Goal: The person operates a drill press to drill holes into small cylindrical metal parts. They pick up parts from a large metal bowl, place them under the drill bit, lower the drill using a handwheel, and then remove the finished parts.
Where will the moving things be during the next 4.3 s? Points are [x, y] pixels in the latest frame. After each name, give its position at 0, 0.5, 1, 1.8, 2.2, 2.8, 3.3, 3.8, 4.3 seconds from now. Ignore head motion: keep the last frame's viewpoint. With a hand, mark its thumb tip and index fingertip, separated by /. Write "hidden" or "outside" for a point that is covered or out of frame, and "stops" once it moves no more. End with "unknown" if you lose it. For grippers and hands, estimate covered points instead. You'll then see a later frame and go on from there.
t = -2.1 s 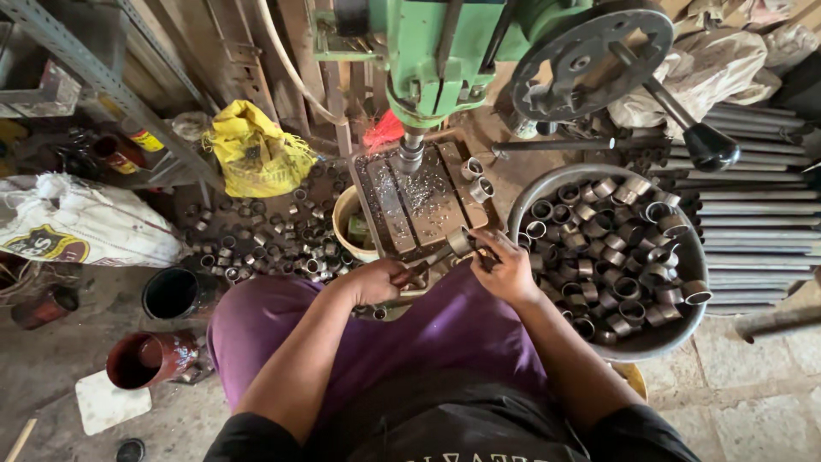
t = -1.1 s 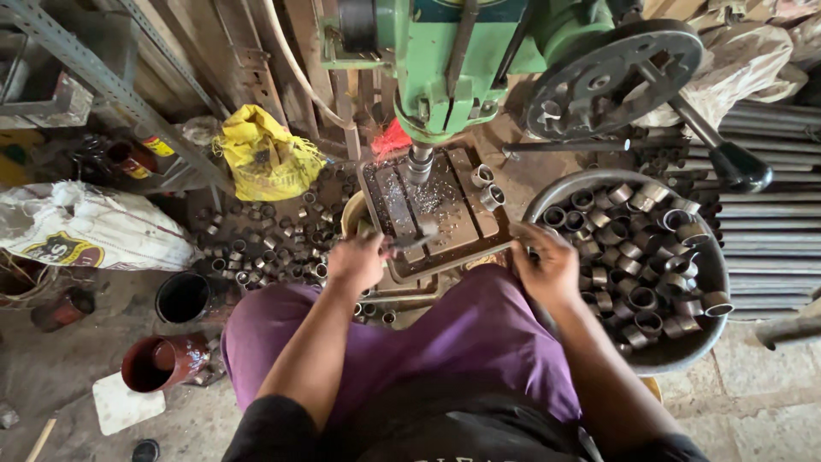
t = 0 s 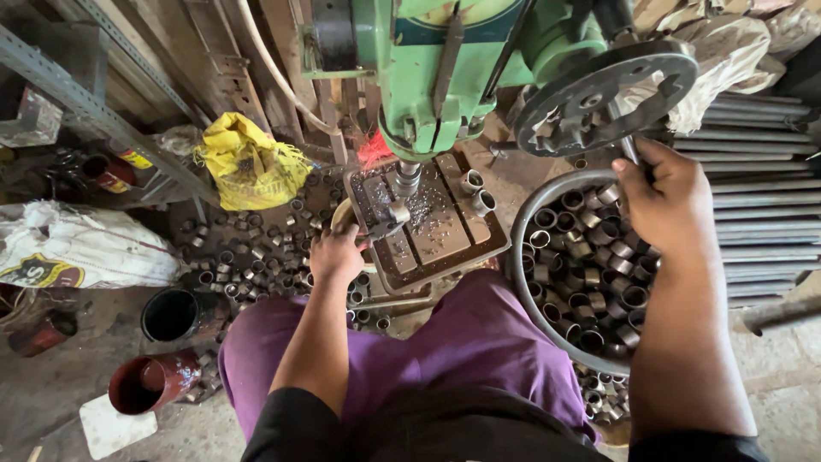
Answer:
drill press feed handle with black knobs: [627, 144] [612, 141] [602, 139] [590, 134] [573, 140] [614, 49] [690, 120] [611, 127] [591, 124]
right hand: [616, 163]/[614, 158] [602, 158]/[607, 144] [594, 154]/[600, 140] [581, 148]/[588, 135] [557, 147]/[557, 152] outside [635, 99]/[622, 65] [606, 152]/[601, 146] [577, 151]/[578, 140]

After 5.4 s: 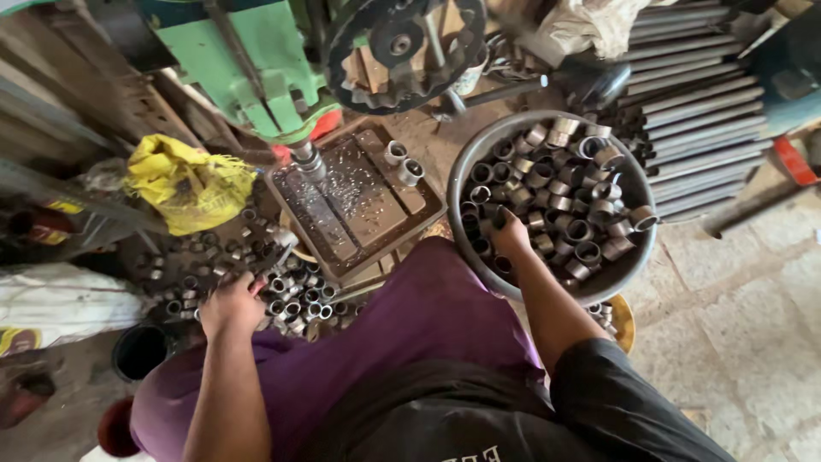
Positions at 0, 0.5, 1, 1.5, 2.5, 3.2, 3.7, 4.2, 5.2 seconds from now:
red-handled pliers: [271, 267] [249, 286] [364, 253] [357, 248] [318, 231] stops
drill press feed handle with black knobs: [532, 45] [532, 45] [532, 45] [532, 45] [560, 76] [532, 94] [506, 106] stops
short steel pipe sleeve: [498, 218] [482, 214] [404, 229] [390, 224] [335, 209] stops
left hand: [262, 280]/[254, 278] [251, 300]/[247, 294] [339, 261]/[347, 257] [335, 273]/[342, 260] [310, 247]/[299, 239] stops
right hand: [488, 224]/[500, 203] [488, 213]/[489, 195] [416, 215]/[410, 201] [401, 213]/[399, 201] [576, 90]/[560, 52] [518, 136]/[509, 132] [490, 131]/[491, 132] [484, 126]/[483, 125] [476, 124]/[475, 122]

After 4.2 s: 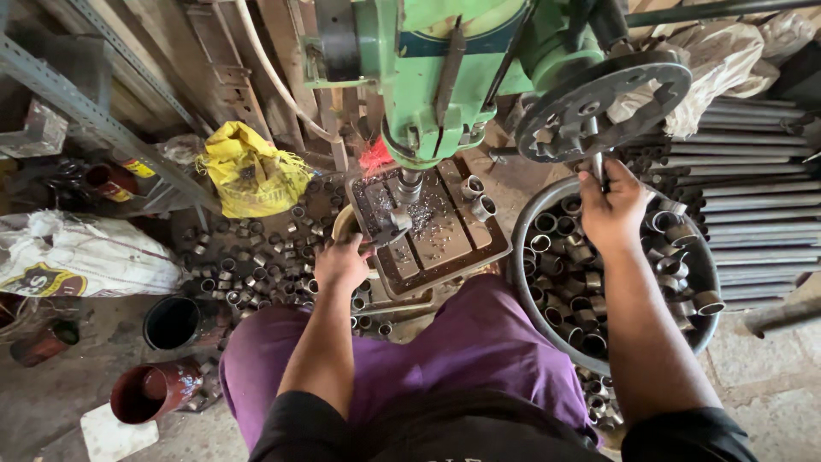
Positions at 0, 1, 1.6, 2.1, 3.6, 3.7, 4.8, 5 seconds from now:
red-handled pliers: [382, 239] [383, 241] [384, 241] [384, 243] [384, 240] [385, 240] [307, 265] [273, 283]
drill press feed handle with black knobs: [597, 157] [590, 158] [580, 154] [616, 71] [599, 154] [603, 153] [688, 105] [688, 105]
short steel pipe sleeve: [402, 221] [402, 221] [402, 222] [401, 225] [403, 220] [404, 221] [337, 242] hidden
left hand: [371, 252]/[362, 245] [374, 252]/[363, 245] [372, 256]/[363, 247] [372, 255]/[362, 250] [371, 252]/[362, 244] [371, 252]/[362, 244] [303, 280]/[296, 268] [289, 298]/[265, 272]
right hand: [585, 172]/[584, 170] [575, 168]/[575, 166] [567, 152]/[557, 161] outside [591, 162]/[586, 161] [611, 158]/[608, 143] [643, 311]/[654, 297] [661, 312]/[671, 293]

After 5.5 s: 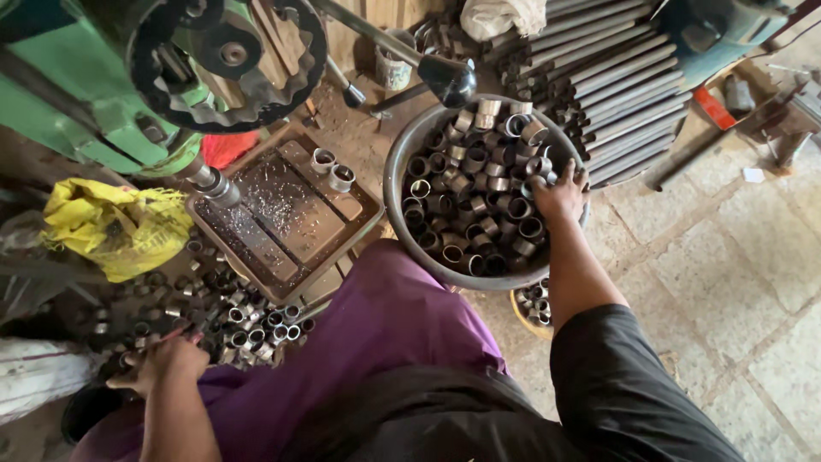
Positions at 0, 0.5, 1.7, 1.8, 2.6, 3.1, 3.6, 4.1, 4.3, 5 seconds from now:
red-handled pliers: [195, 329] [210, 326] [225, 328] [225, 328] [229, 327] [228, 329] [229, 320] [272, 296] [301, 290] [317, 286]
short steel pipe sleeve: hidden hidden hidden hidden hidden hidden hidden [458, 208] [424, 214] [358, 253]
left hand: [201, 339]/[181, 332] [211, 337]/[194, 327] [224, 333]/[214, 327] [222, 330]/[211, 326] [231, 325]/[208, 329] [233, 337]/[218, 338] [221, 339]/[214, 336] [256, 329]/[263, 319] [287, 321]/[293, 306] [302, 312]/[299, 303]
right hand: [530, 177]/[574, 156] [512, 189]/[541, 151] [512, 135]/[541, 106] [518, 143]/[537, 110] [488, 166]/[503, 116] [438, 215]/[443, 181] [453, 234]/[457, 207] [450, 224]/[460, 184] [415, 224]/[415, 202] [345, 232]/[346, 228]

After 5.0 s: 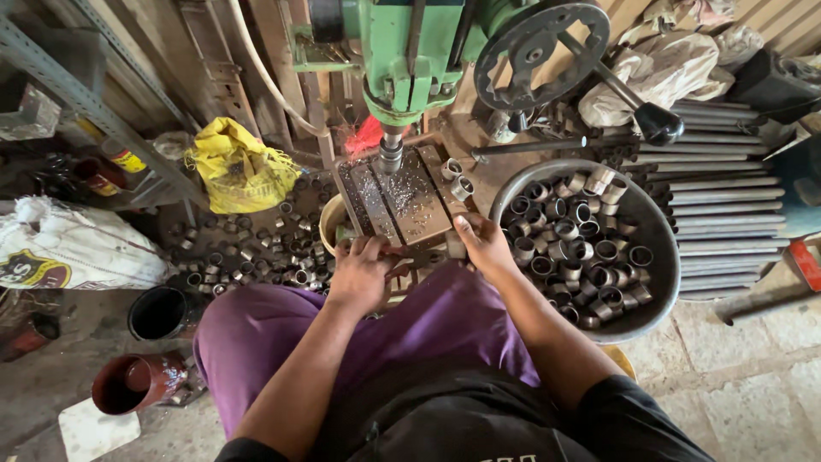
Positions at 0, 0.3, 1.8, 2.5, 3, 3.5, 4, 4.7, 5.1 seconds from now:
red-handled pliers: [413, 255] [408, 256] [362, 220] stops
drill press feed handle with black knobs: [613, 85] [613, 85] [576, 129] [559, 128] [553, 129] [550, 130] [534, 130] [581, 95] [580, 131]
short steel pipe sleeve: [457, 243] [449, 242] [381, 202] [380, 201] [381, 201] [381, 200] [379, 202] stops
left hand: [392, 272]/[391, 264] [386, 271]/[390, 263] [349, 233]/[342, 220] stops
right hand: [456, 219]/[453, 219] [450, 218]/[449, 214] [567, 148]/[567, 145] [549, 143]/[555, 139] [544, 142]/[549, 137] [543, 139]/[545, 133] [535, 118]/[526, 120] outside [553, 152]/[561, 154]

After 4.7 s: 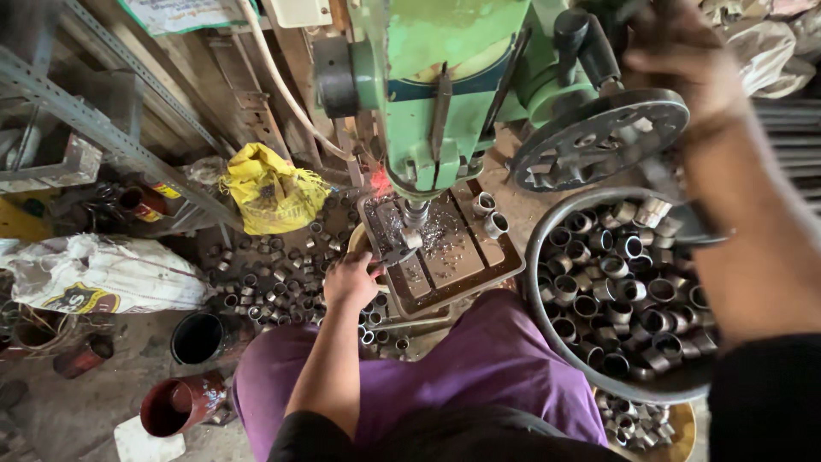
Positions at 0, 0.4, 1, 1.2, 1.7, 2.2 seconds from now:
red-handled pliers: [394, 258] [392, 258] [394, 254] [397, 257] [395, 257] [407, 268]
drill press feed handle with black knobs: [648, 148] [639, 172] [616, 158] [599, 166] [667, 167] [677, 166]
short steel pipe sleeve: [413, 239] [412, 240] [412, 236] [415, 240] [414, 238] [431, 254]
left hand: [381, 268]/[371, 261] [382, 267]/[370, 260] [382, 266]/[370, 257] [384, 268]/[374, 260] [383, 270]/[371, 261] [387, 284]/[385, 273]
right hand: [654, 39]/[634, 5] [607, 199]/[616, 198] [606, 177]/[611, 185] [584, 182]/[595, 186] [723, 191]/outside [703, 245]/outside

